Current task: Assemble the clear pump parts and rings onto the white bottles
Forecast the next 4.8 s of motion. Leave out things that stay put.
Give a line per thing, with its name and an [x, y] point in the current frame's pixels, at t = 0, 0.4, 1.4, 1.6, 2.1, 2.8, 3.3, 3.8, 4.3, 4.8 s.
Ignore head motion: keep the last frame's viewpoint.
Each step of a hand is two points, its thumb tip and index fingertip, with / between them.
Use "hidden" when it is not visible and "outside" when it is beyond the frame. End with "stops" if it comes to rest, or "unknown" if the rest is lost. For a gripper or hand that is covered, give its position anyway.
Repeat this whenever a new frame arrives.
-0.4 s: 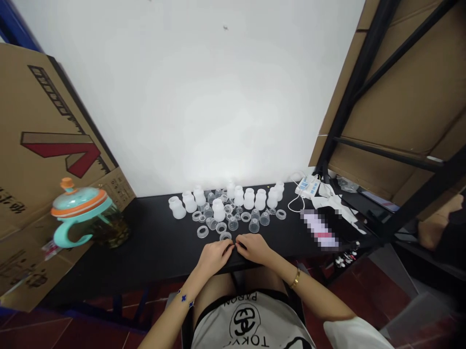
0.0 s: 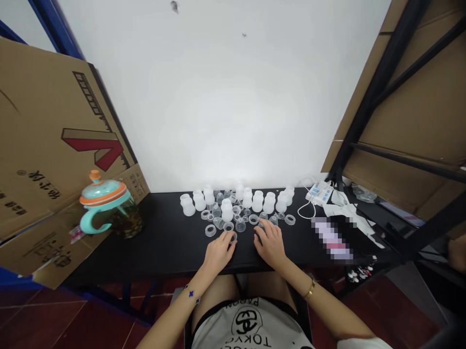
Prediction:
translucent screw ring: [229, 227] [231, 223] [238, 208] stops
clear silicone nipple: [245, 216] [245, 216] [244, 211] [244, 212] [244, 210] [241, 211] [241, 210] stops
left hand: [233, 240]/[236, 235] [240, 229]/[240, 223] [234, 207]/[241, 202] [237, 209]/[242, 205] [236, 210]/[243, 205] [235, 209]/[241, 206] [237, 209]/[239, 207] [239, 206]/[240, 205] stops
right hand: [257, 233]/[254, 229] [252, 221]/[248, 216] [242, 216]/[241, 208] [241, 217]/[241, 207] [241, 217]/[243, 215] [242, 211]/[244, 212] [243, 209]/[243, 211] [246, 206]/[245, 209] stops

